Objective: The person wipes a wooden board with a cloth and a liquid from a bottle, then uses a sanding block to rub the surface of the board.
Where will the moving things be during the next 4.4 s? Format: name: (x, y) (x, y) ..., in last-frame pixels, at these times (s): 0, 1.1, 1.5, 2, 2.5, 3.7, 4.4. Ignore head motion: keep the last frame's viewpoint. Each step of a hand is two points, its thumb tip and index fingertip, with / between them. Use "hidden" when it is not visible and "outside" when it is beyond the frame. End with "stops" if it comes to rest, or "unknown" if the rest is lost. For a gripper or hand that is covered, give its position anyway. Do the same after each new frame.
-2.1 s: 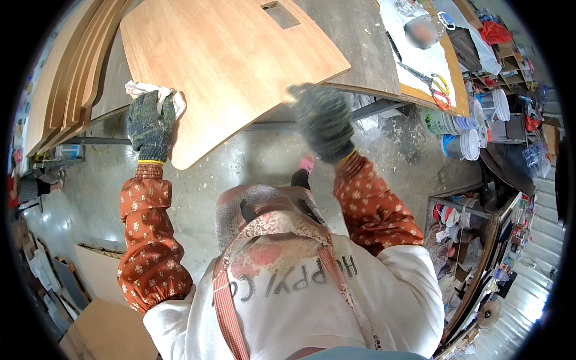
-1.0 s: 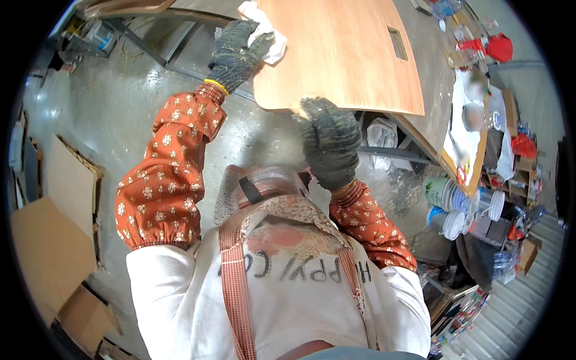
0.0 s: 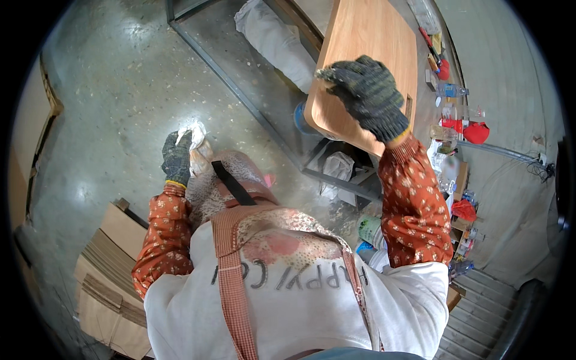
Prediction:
stained white cloth: (198, 148) (313, 92) (317, 55) (306, 104) (314, 93) (177, 63) (178, 75)
orange sanding block: (323, 76) (392, 111) (388, 111) (390, 116) (390, 116) (334, 57) outside
left hand: (187, 134)/(185, 131) (313, 101)/(313, 84) (318, 60)/(314, 48) (313, 105)/(312, 91) (321, 111)/(323, 93) (176, 59)/(174, 53) (177, 76)/(174, 71)
right hand: (336, 93)/(321, 79) (404, 115)/(402, 106) (397, 117)/(401, 111) (400, 119)/(397, 108) (400, 119)/(398, 109) (335, 71)/(336, 47) outside

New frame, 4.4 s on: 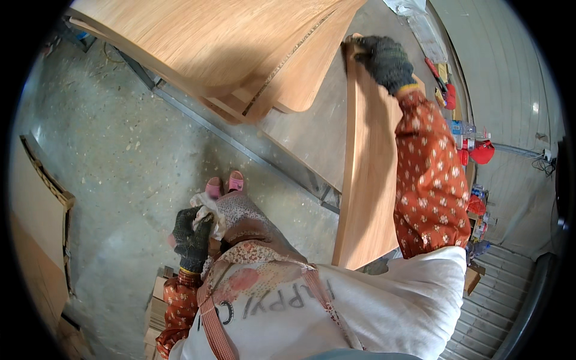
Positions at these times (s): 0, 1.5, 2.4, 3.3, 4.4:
stained white cloth: (207, 216) (365, 176) (362, 70) (349, 202) (374, 261)
orange sanding block: (356, 45) (401, 196) (396, 197) (366, 277) (402, 260)
left hand: (207, 218)/(200, 210) (367, 192)/(371, 183) (364, 70)/(372, 61) (333, 216)/(342, 205) (375, 258)/(378, 248)
right hand: (356, 54)/(356, 41) (408, 204)/(407, 196) (397, 204)/(406, 199) (354, 276)/(368, 273) (404, 263)/(413, 255)

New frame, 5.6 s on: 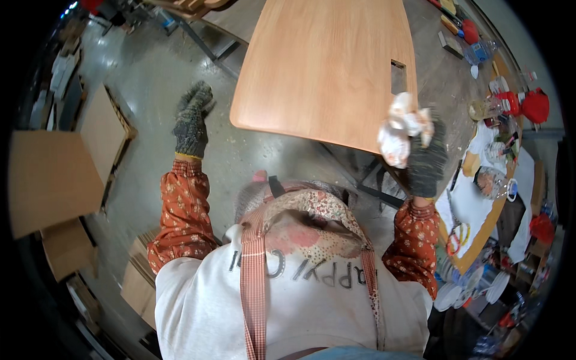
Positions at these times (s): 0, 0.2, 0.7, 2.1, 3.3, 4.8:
stained white cloth: (402, 130) (386, 120) (318, 119) (306, 113) (261, 106) (308, 93)
left hand: (208, 90)/(210, 83) (248, 112)/(254, 100) (263, 121)/(273, 101) (248, 114)/(252, 85) (248, 102)/(257, 87) (247, 107)/(252, 94)
right hand: (413, 127)/(430, 112) (390, 124)/(406, 107) (315, 126)/(338, 106) (318, 123)/(343, 105) (274, 122)/(274, 102) (330, 99)/(328, 83)

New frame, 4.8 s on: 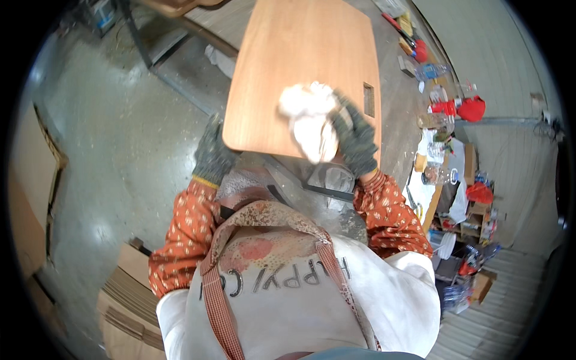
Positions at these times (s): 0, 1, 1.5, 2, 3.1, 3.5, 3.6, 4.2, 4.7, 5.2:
wooden board with rectangular cutout: (306, 72) (283, 75) (307, 62) (307, 62) (307, 62) (307, 62) (307, 62) (307, 62) (282, 76) (278, 84)
stained white cloth: (309, 119) (338, 132) (334, 101) (371, 114) (446, 105) (393, 132) (384, 137) (448, 102) (443, 70) outside
clear bottle of yellowish liquid: (433, 121) (433, 121) (433, 121) (433, 121) (416, 97) (382, 124) (352, 98) (417, 90) (426, 100) hidden
left hand: (232, 128)/(234, 113) (204, 105)/(206, 102) (288, 118)/(277, 75) (330, 126)/(332, 114) (339, 114)/(338, 87) (385, 115)/(399, 103) (391, 115)/(400, 106) (326, 109)/(334, 77) (224, 113)/(212, 110) (237, 118)/(212, 108)
right hand: (332, 127)/(330, 111) (350, 145)/(353, 125) (349, 123)/(357, 102) (375, 119)/(370, 101) (442, 111)/(445, 103) (397, 130)/(392, 115) (383, 134)/(383, 119) (439, 103)/(444, 92) (437, 71)/(446, 59) (279, 8)/(284, 0)

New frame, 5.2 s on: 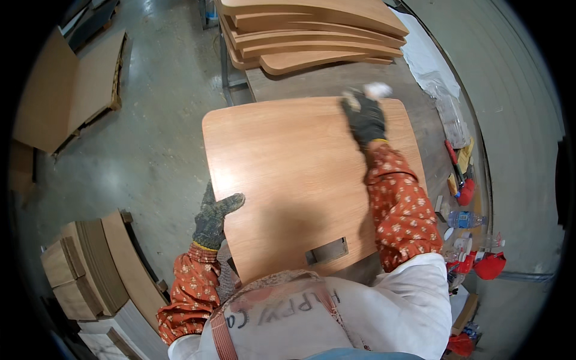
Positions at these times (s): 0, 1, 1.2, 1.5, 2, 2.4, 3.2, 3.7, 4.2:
wooden board with rectangular cutout: (306, 180) (305, 175) (302, 175) (308, 182) (311, 180) (309, 178) (311, 166) (312, 177) (315, 179)
stained white cloth: (369, 92) (234, 93) (274, 93) (208, 95) (205, 99) (213, 88) (207, 184) (219, 234) (232, 204)
left hand: (240, 199)/(229, 176) (245, 195)/(233, 170) (250, 195)/(241, 169) (255, 192)/(244, 167) (262, 191)/(240, 165) (261, 194)/(245, 170) (271, 251)/(277, 239) (262, 274)/(278, 250) (266, 275)/(268, 257)
right hand: (341, 104)/(351, 96) (229, 124)/(231, 103) (266, 113)/(264, 95) (213, 129)/(207, 113) (215, 135)/(206, 128) (214, 124)/(209, 113) (239, 218)/(222, 208) (256, 243)/(232, 231) (261, 234)/(245, 222)

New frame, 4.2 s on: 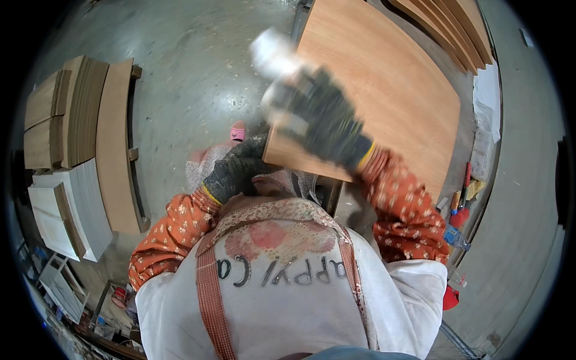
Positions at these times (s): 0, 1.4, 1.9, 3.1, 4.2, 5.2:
wooden board with rectangular cutout: (373, 94) (382, 109) (382, 109) (368, 142) (377, 145) (386, 150)
stained white cloth: (279, 67) (287, 100) (276, 189) (271, 160) (329, 178) (379, 177)
left hand: (268, 161)/(277, 146) (254, 129)/(265, 114) (263, 68)/(275, 78) (311, 132)/(316, 127) (297, 136)/(301, 133) (297, 125)/(303, 125)
right hand: (289, 114)/(279, 93) (276, 154)/(277, 135) (249, 202)/(256, 196) (274, 187)/(284, 190) (311, 189)/(326, 181) (374, 191)/(388, 189)

